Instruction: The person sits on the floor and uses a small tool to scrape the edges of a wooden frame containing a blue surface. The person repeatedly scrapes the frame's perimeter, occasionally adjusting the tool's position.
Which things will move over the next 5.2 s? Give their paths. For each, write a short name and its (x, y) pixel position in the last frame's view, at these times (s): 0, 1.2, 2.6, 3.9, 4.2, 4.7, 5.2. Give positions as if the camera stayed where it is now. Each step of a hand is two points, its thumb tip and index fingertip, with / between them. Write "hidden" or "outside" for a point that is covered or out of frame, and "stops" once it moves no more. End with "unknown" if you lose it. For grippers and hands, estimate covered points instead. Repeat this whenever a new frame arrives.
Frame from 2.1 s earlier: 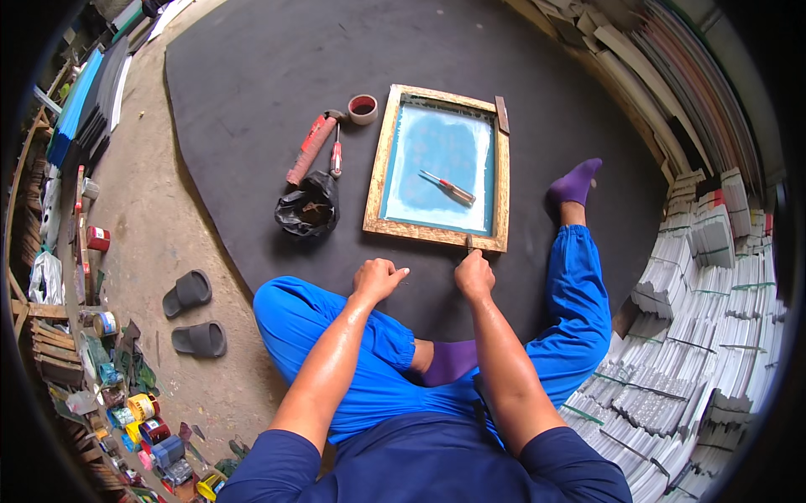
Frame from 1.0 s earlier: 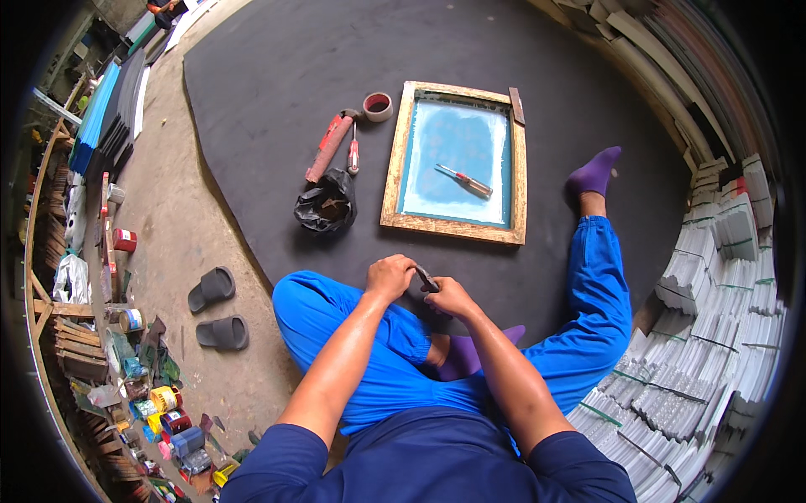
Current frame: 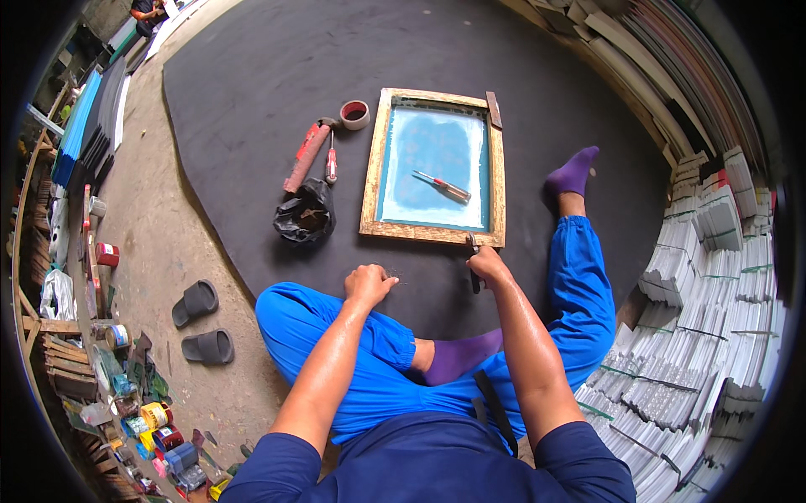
dark metal pliers: (474, 259) (470, 250) (454, 262) (423, 281) (405, 293) (432, 277) (459, 260)
right hand: (470, 260)/(475, 263) (466, 260)/(466, 259) (443, 266)/(445, 270) (418, 293)/(415, 291) (401, 304)/(397, 301) (422, 286)/(421, 282) (448, 262)/(450, 268)

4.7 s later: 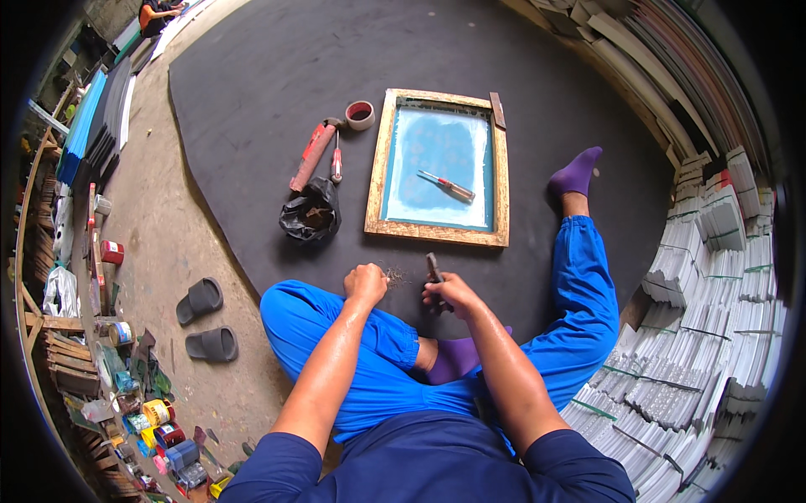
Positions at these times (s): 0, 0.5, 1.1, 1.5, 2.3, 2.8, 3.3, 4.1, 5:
dark metal pliers: (436, 277) (463, 259) (461, 258) (439, 277) (451, 266) (460, 256) (462, 250) (458, 257) (457, 264)
left hand: (386, 279)/(381, 279) (396, 285)/(380, 285) (400, 280)/(383, 284) (404, 276)/(398, 273) (394, 285)/(380, 284) (400, 283)/(383, 284) (404, 280)/(386, 284) (404, 277)/(392, 282) (394, 243)/(394, 226)
right hand: (426, 285)/(425, 282) (452, 262)/(454, 267) (454, 268)/(452, 266) (434, 291)/(429, 285) (440, 270)/(443, 275) (452, 258)/(456, 268) (462, 261)/(461, 266) (451, 263)/(447, 261) (450, 267)/(444, 262)

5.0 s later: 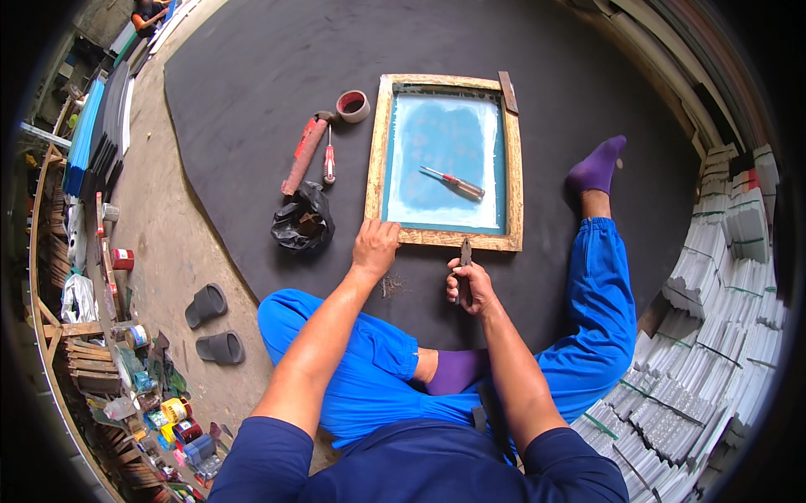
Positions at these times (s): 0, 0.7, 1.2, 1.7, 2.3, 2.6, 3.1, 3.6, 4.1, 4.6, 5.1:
dark metal pliers: (465, 267) (425, 289) (461, 270) (476, 249) (474, 247) (476, 252) (415, 289) (423, 294) (478, 259) (480, 254) (481, 251)
left hand: (397, 243)/(396, 225) (407, 269)/(405, 262) (393, 284)/(382, 283) (402, 283)/(388, 283) (405, 280)/(393, 282) (403, 278)/(392, 278) (397, 278)/(395, 274) (392, 278)/(389, 278) (397, 282)/(385, 282) stops
right hand: (457, 270)/(451, 263) (419, 300)/(411, 298) (449, 277)/(451, 276) (475, 263)/(480, 263) (475, 263)/(478, 259) (470, 266)/(467, 262) (417, 303)/(416, 304) (419, 303)/(419, 302) (468, 260)/(470, 265) stops

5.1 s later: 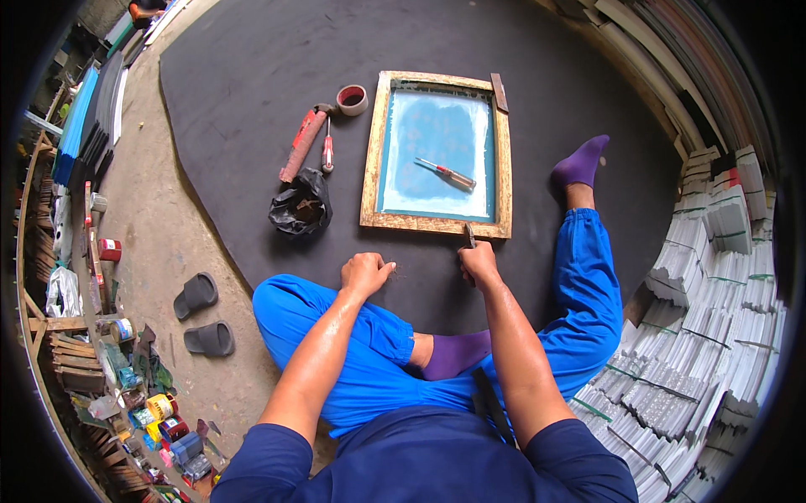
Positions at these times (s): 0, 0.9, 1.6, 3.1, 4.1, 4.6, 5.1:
dark metal pliers: (471, 241) (420, 280) (464, 255) (420, 276) (467, 249) (466, 245) (468, 239)
left hand: (393, 265)/(381, 269) (399, 266)/(397, 258) (384, 275)/(376, 274) (397, 267)/(394, 262) (389, 277)/(377, 275) stops
right hand: (463, 252)/(463, 257) (416, 292)/(412, 290) (452, 261)/(454, 261) (418, 289)/(417, 290) (457, 255)/(457, 258) (459, 249)/(459, 254) (469, 250)/(467, 256)

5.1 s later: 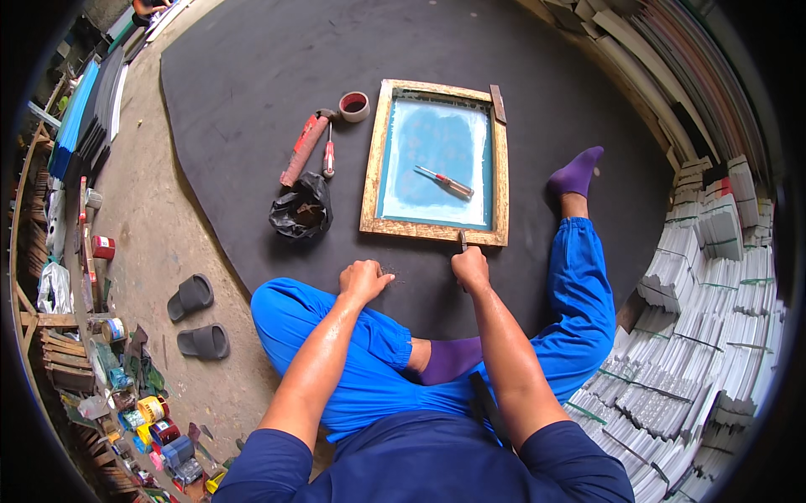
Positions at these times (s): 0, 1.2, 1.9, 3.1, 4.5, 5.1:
dark metal pliers: (463, 246) (398, 294) (466, 254) (466, 248) (428, 275) (453, 260)
left hand: (392, 278)/(377, 280) (381, 273)/(379, 272) (385, 281)/(375, 279) (390, 274)/(379, 275) (374, 280)/(368, 278) (386, 278)/(370, 277)
right hand: (464, 258)/(462, 264) (399, 307)/(395, 303) (457, 255)/(458, 258) (455, 254)/(453, 256) (431, 283)/(434, 264) (448, 262)/(457, 253)

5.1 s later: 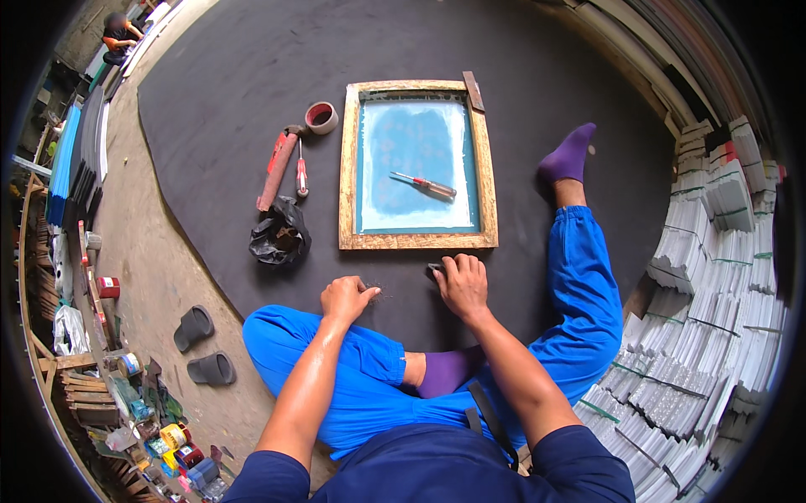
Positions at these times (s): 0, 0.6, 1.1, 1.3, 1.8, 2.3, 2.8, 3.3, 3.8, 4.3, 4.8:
screwdriver with red and clear handle: (426, 185) (422, 184) (464, 240) (465, 265) (461, 262) (460, 260) (457, 259) (457, 259) (456, 259) (457, 260) (454, 270)
left hand: (377, 291)/(361, 291) (400, 267)/(398, 248) (419, 252)/(417, 231) (425, 248)/(421, 228) (430, 247)/(424, 227) stops
right hand: (439, 268)/(448, 257) (426, 189)/(430, 183) (461, 247)/(465, 229) (462, 273)/(466, 255) (457, 271)/(459, 256) (457, 263)/(460, 252) (452, 259)/(458, 247) (452, 265)/(457, 252) (451, 262)/(456, 248) (454, 263)/(462, 246) (460, 265)/(455, 252)

